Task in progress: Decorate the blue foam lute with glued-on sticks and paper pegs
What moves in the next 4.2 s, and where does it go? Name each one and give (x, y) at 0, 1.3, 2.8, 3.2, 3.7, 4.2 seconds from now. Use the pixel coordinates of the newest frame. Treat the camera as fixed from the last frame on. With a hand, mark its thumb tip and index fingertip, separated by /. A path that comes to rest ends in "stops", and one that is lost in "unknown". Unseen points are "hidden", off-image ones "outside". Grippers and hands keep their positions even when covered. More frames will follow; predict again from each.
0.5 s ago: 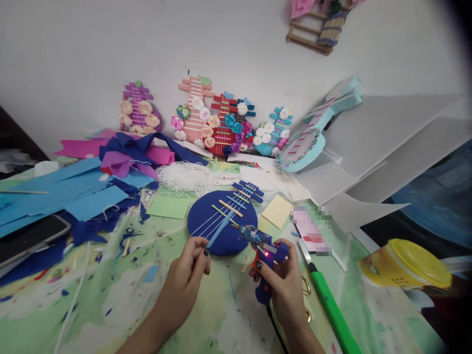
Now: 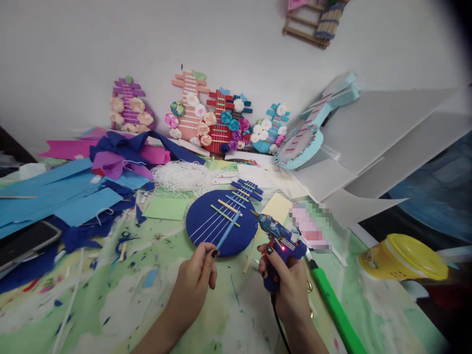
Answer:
blue hot glue gun: (280, 239) (262, 260) (246, 278) (250, 275) (274, 271) (271, 272)
light blue stick: (226, 232) (220, 232) (224, 253) (219, 240) (226, 244) (229, 246)
left hand: (214, 252)/(217, 254) (209, 253)/(212, 256) (242, 293)/(210, 295) (236, 277)/(216, 280) (219, 265)/(218, 281) (221, 269)/(220, 285)
right hand: (270, 248)/(266, 247) (246, 267)/(249, 267) (244, 288)/(240, 275) (246, 284)/(246, 273) (258, 283)/(261, 278) (257, 286)/(259, 282)

